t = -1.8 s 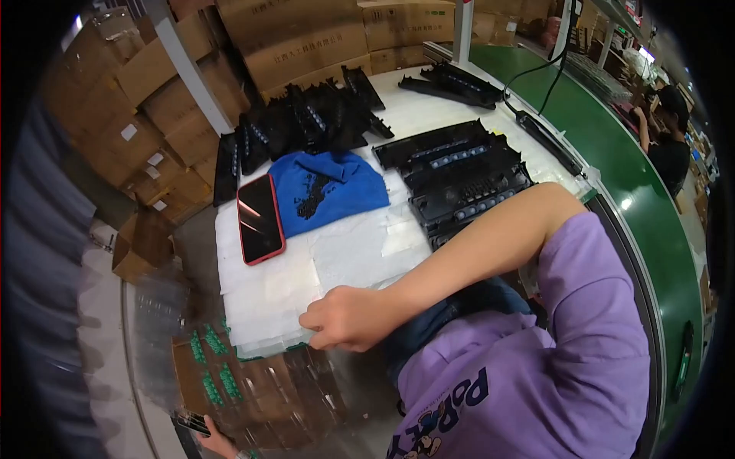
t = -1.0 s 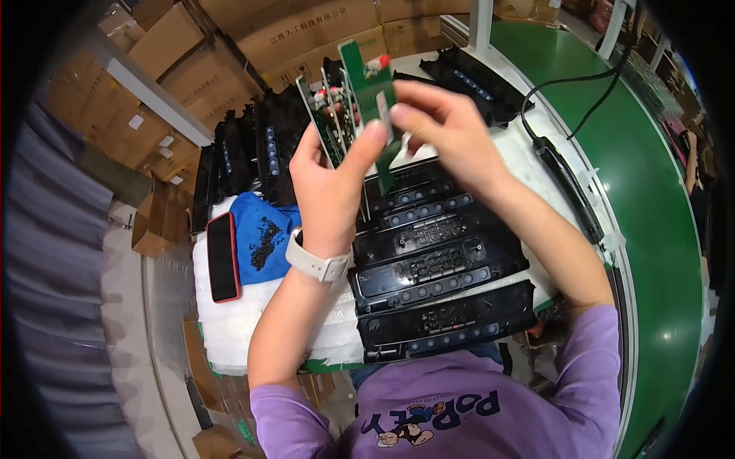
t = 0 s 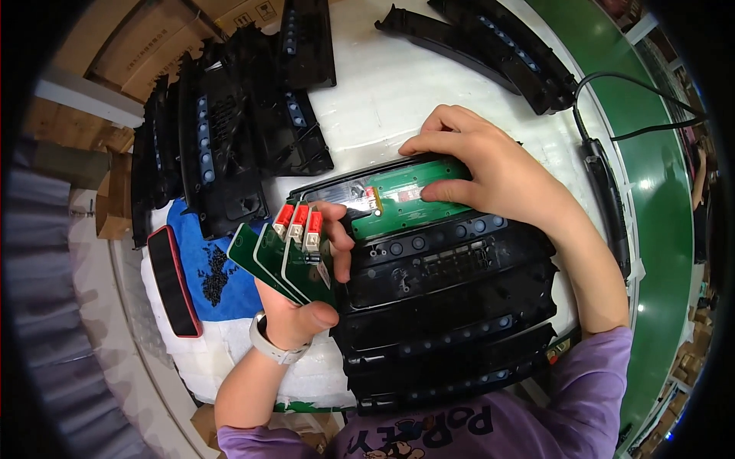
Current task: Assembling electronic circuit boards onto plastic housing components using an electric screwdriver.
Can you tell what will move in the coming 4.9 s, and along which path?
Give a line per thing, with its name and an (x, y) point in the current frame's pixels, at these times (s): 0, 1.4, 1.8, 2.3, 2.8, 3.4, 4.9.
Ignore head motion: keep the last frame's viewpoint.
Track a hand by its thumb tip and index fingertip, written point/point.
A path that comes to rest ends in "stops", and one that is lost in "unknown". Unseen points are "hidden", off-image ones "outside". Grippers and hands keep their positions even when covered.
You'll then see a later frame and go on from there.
green circuit board: (310, 266) (401, 321) (428, 261) (436, 252) (441, 249) (431, 249) (453, 250)
green circuit board: (276, 257) (346, 280) (302, 256) (300, 252) (302, 255) (302, 260) (456, 327)
green circuit board: (250, 255) (328, 274) (281, 254) (283, 250) (284, 251) (285, 256) (337, 282)
left hand: (330, 328)/(329, 202) (295, 219)/(376, 216) (250, 221)/(330, 212) (248, 221)/(331, 213) (249, 224)/(333, 213) (249, 229)/(335, 211) (270, 266)/(363, 225)
right hand: (432, 191)/(416, 154) (458, 295)/(430, 288) (486, 269)/(481, 261) (489, 268)/(497, 262) (485, 272)/(485, 243) (476, 274)/(497, 259) (490, 305)/(483, 295)

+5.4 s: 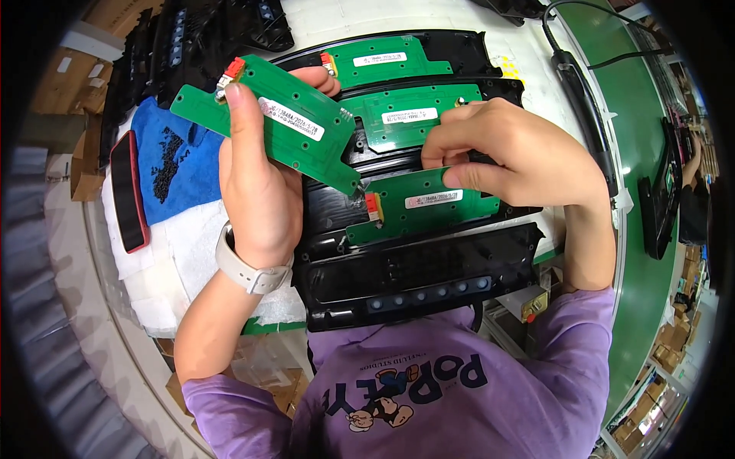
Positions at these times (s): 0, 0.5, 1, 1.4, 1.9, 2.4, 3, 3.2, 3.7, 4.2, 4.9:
green circuit board: (281, 122) (297, 127) (317, 134) (396, 122) (445, 284) (431, 286) (428, 284) (432, 283) (428, 274) (437, 278) (436, 280)
right hand: (456, 172)/(450, 162) (453, 184)/(448, 153) (435, 181)/(415, 128) (461, 120)/(430, 40) (489, 272)/(476, 247) (472, 272)/(455, 253) (470, 274)/(479, 265) (476, 277)/(486, 267) (470, 304)/(472, 274) (476, 305)/(479, 277) (591, 152)/(606, 131)

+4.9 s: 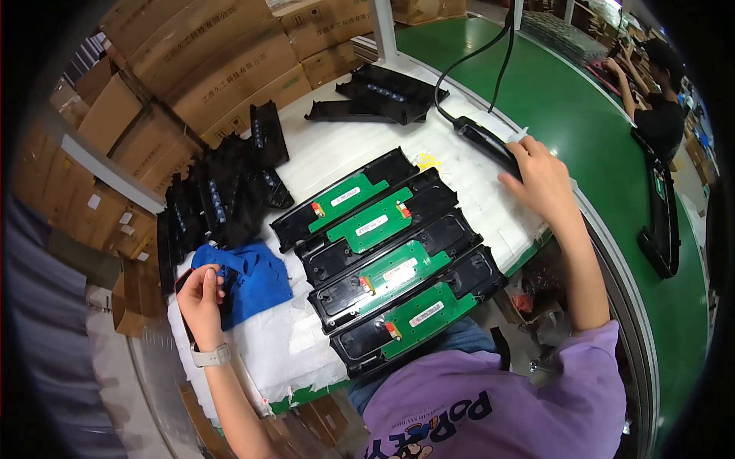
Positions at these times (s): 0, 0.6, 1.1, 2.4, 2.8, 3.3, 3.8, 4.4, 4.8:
black electric screwdriver: (496, 149) (511, 111) (369, 73) (352, 87) (349, 95) (328, 97) (368, 89) (358, 97) (332, 97)
left hand: (210, 270)/(216, 270) (303, 222)/(317, 229) (312, 215)/(325, 217) (270, 214)/(286, 205) (272, 216)/(283, 209) (283, 212)/(285, 207) (305, 211)/(318, 221) (321, 223)/(323, 219) (280, 220)/(285, 206)
right hand: (511, 174)/(512, 150) (511, 126)/(474, 94) (358, 26)/(309, 42) (319, 83)/(318, 91) (311, 100)/(319, 105) (298, 121)/(310, 126) (358, 39)/(338, 54) (366, 74)/(335, 83) (295, 110)/(303, 117)

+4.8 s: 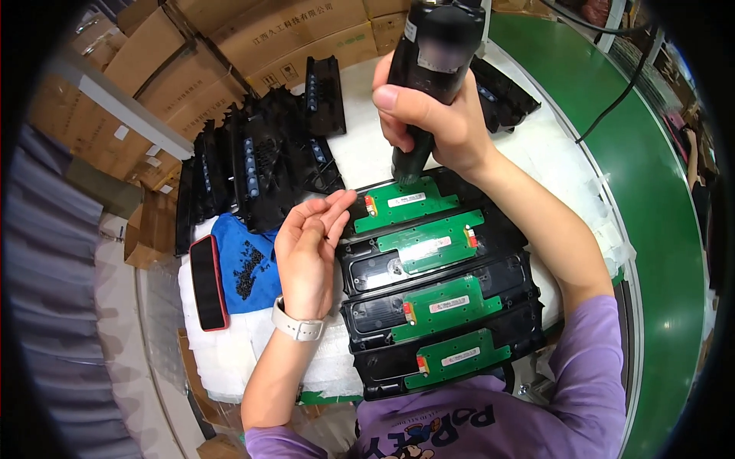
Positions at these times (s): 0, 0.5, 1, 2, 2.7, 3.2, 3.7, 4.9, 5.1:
black electric screwdriver: (427, 83) (383, 86) (447, 81) (445, 100) (368, 126) (477, 103) (491, 108) (468, 107) (443, 121)
left hand: (321, 212)/(330, 197) (313, 199)/(333, 204) (349, 215)/(353, 216) (337, 201)/(357, 212) (317, 200)/(331, 190) (333, 198)/(348, 201) (352, 214)/(361, 229) (334, 204)/(356, 212) (360, 223)/(359, 221)
right hand: (378, 93)/(384, 101) (339, 110)/(358, 116) (407, 64)/(384, 70) (430, 44)/(390, 59) (322, 180)/(336, 161) (479, 52)/(420, 64) (545, 72)/(504, 66) (450, 75)/(407, 81) (375, 179)/(376, 143)

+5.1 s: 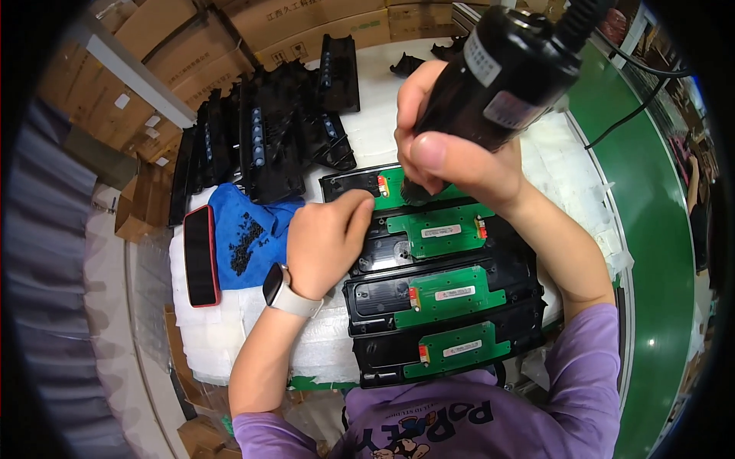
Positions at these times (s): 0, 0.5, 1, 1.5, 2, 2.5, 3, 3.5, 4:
black electric screwdriver: (485, 101) (438, 129) (532, 107) (522, 112) (541, 109) (522, 121) (474, 99) (441, 105) (552, 130)
left hand: (371, 202)/(370, 201) (374, 211)/(372, 213) (332, 172)/(369, 177) (369, 196)/(398, 195) (386, 218)/(388, 216) (385, 213)/(388, 219) (420, 255)/(413, 230) (420, 251)/(413, 235) (352, 178)/(402, 183)
right hand: (413, 148)/(410, 115) (369, 197)/(378, 165) (577, 83)/(486, 56) (570, 79)/(484, 56) (575, 54)/(501, 29) (583, 62)/(519, 30) (429, 106)/(428, 115) (391, 154)/(409, 156) (575, 92)/(490, 57)

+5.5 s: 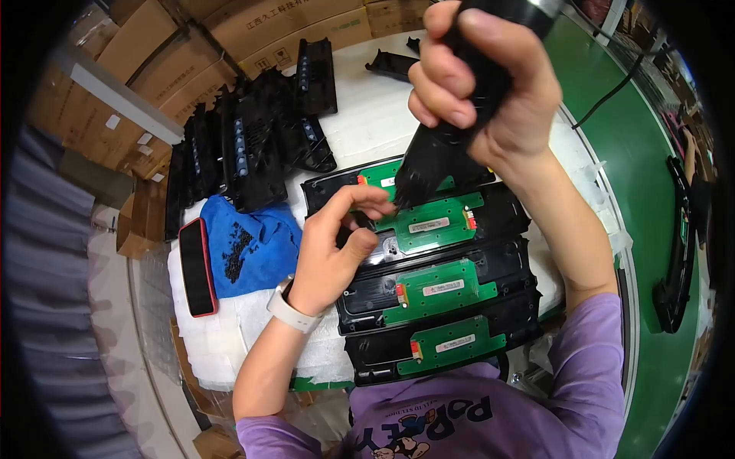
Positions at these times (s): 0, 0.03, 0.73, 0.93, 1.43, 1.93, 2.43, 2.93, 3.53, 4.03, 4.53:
black electric screwdriver: (477, 86) (473, 82) (434, 74) (416, 95) (487, 87) (483, 78) (510, 78) (515, 92) (496, 108) (479, 100) (508, 76)
left hand: (389, 228)/(380, 203) (393, 229)/(378, 194) (376, 216)/(372, 200) (376, 215)/(372, 203) (258, 242)/(243, 232) (216, 232)/(218, 230) (320, 186)/(339, 191) (371, 212)/(383, 204) (392, 243)/(396, 234) (401, 251)/(403, 244) (325, 194)/(338, 196)
right hand: (485, 18)/(430, 25) (468, 19)/(421, 33) (384, 103)/(392, 108) (361, 144)/(377, 137) (467, 129)/(411, 89) (414, 71)/(401, 55) outside/(444, 0) (588, 13)/(495, 6) (522, 25)/(457, 34) (450, 35)/(410, 52) (487, 52)/(448, 50)

